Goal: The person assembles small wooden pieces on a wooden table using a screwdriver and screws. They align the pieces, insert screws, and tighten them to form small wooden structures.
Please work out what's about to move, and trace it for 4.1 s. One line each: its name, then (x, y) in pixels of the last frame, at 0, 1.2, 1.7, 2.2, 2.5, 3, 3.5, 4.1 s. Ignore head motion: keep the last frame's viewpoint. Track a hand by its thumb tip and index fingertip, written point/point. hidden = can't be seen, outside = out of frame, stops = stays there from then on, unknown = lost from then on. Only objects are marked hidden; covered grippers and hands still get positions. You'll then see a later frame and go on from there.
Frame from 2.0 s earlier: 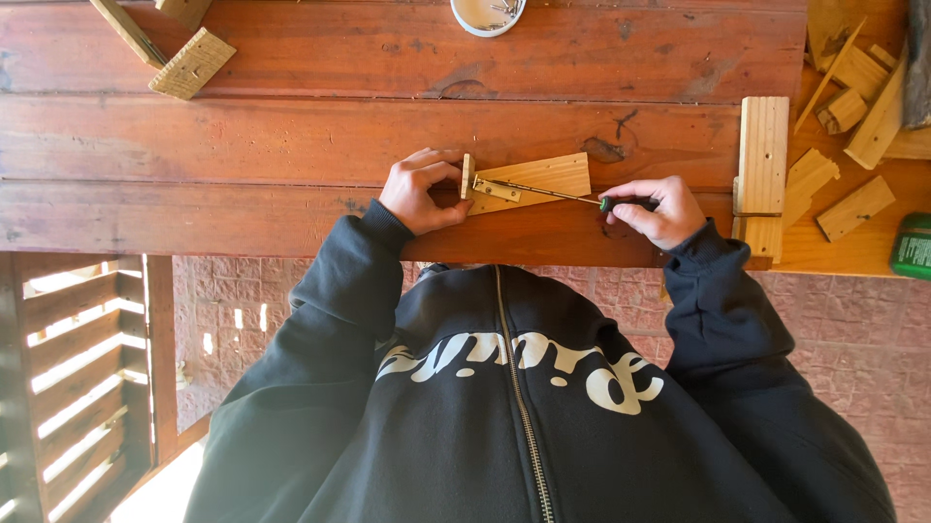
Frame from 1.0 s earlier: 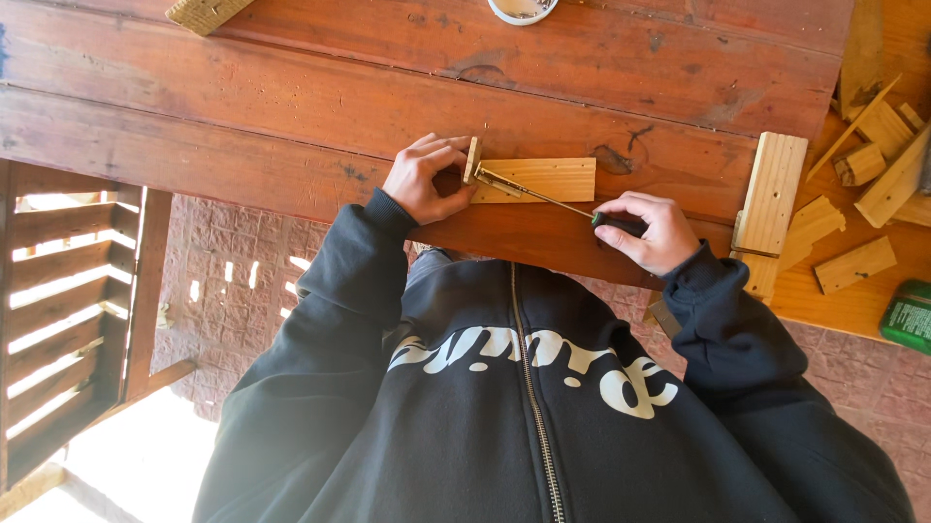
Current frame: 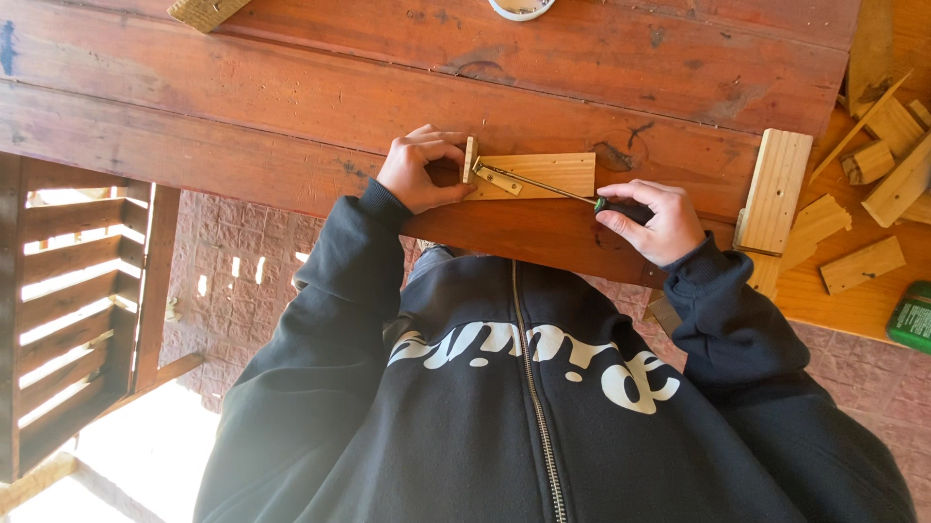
screwdriver with black and green handle: (567, 195) (563, 194) (563, 198) (566, 190) (565, 189) (566, 185) (605, 185) (676, 195)
right hand: (598, 211)/(597, 193) (603, 202)/(603, 201) (600, 205)/(600, 208) (592, 213)/(606, 190) (598, 201)/(611, 195) (595, 201)/(612, 193) (614, 210)/(631, 202) (663, 228)/(683, 229)

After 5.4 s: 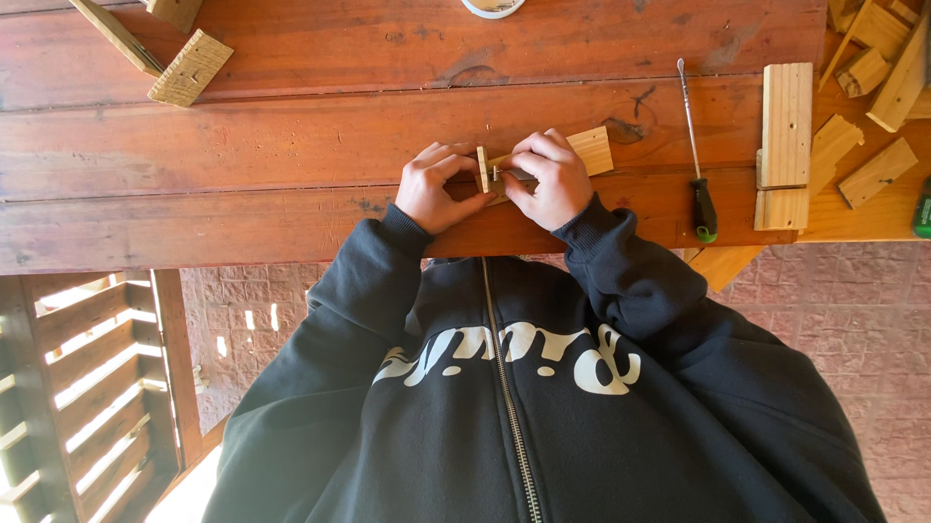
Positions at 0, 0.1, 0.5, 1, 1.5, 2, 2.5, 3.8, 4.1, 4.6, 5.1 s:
small square wooden piece with holes: (483, 170) (482, 170) (483, 170) (481, 170) (481, 171) (458, 162) (523, 160) (761, 224) (786, 208) stops
small metal screw: (499, 170) (500, 170) (522, 161) (507, 87) outside hidden hidden hidden hidden hidden hidden
left hand: (492, 194)/(477, 172) (490, 193)/(476, 173) (491, 194)/(477, 173) (490, 194)/(474, 172) (491, 192)/(474, 173) (475, 186)/(458, 162) (556, 201)/(537, 160) (734, 239)/(740, 226) (813, 223)/(827, 204) (802, 203)/(802, 179) (654, 222)/(647, 217)
right hand: (504, 171)/(504, 168) (507, 171)/(508, 168) (524, 166)/(526, 162) (518, 92)/(522, 89) outside (529, 84)/(527, 62) (540, 198)/(544, 128) (759, 249)/(816, 242) (786, 238)/(844, 225) (805, 229)/(862, 213) (672, 206)/(692, 179)

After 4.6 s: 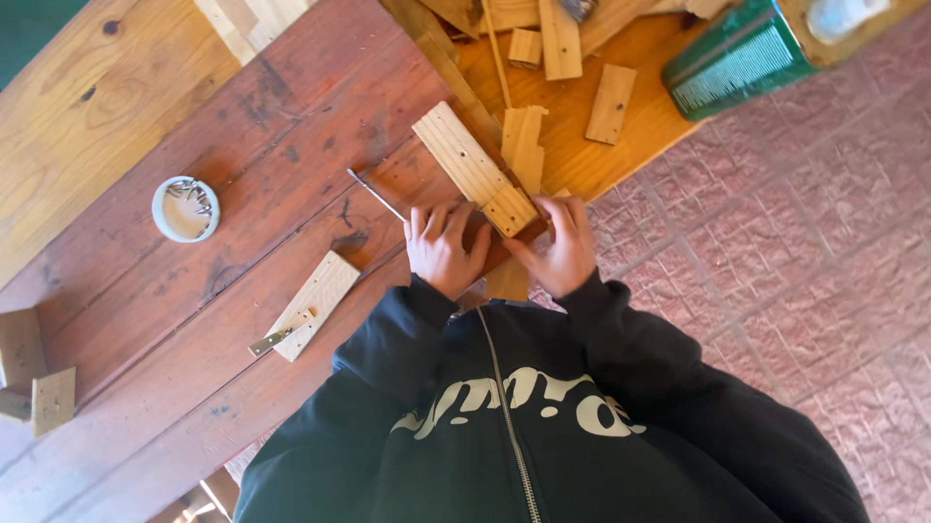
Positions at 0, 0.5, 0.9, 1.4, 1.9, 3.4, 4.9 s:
screwdriver with black and green handle: (399, 215) (399, 215) (399, 217) (392, 222) (266, 299) (255, 294) (314, 332)
wooden board with metal angle bracket: (313, 305) (313, 305) (313, 305) (313, 308) (302, 308) (304, 299) (260, 272)
left hand: (486, 222)/(470, 206) (369, 321)/(361, 321) (274, 369)/(211, 366) (285, 357)/(246, 329) (281, 358)/(251, 344) (272, 353)/(250, 330) (235, 327)/(227, 320)
right hand: (504, 239)/(535, 199) (387, 293)/(378, 270) (409, 259)/(394, 235) (403, 252)/(395, 242) (279, 326)/(274, 309) (271, 323)/(260, 310) (323, 364)/(315, 339)

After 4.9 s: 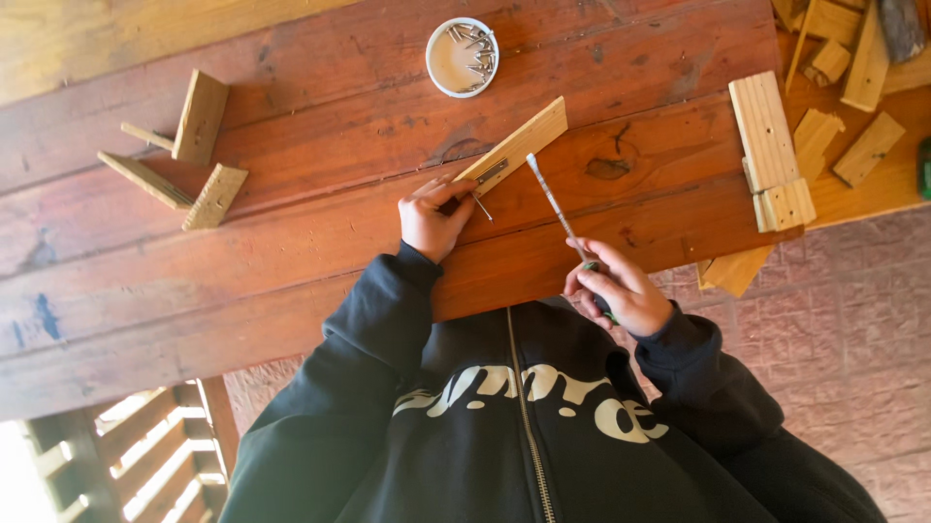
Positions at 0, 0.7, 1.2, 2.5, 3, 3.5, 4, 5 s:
screwdriver with black and green handle: (570, 235) (558, 272) (553, 270) (558, 266) (560, 255) (557, 257) (557, 257) (560, 247)
left hand: (473, 197)/(478, 185) (481, 203)/(487, 193) stops
right hand: (583, 271)/(569, 243) (572, 289)/(548, 283) (568, 288)/(543, 283) (581, 278)/(551, 281) (578, 283)/(571, 257) (573, 281)/(575, 264) (583, 275)/(574, 269) (571, 271)/(586, 262)

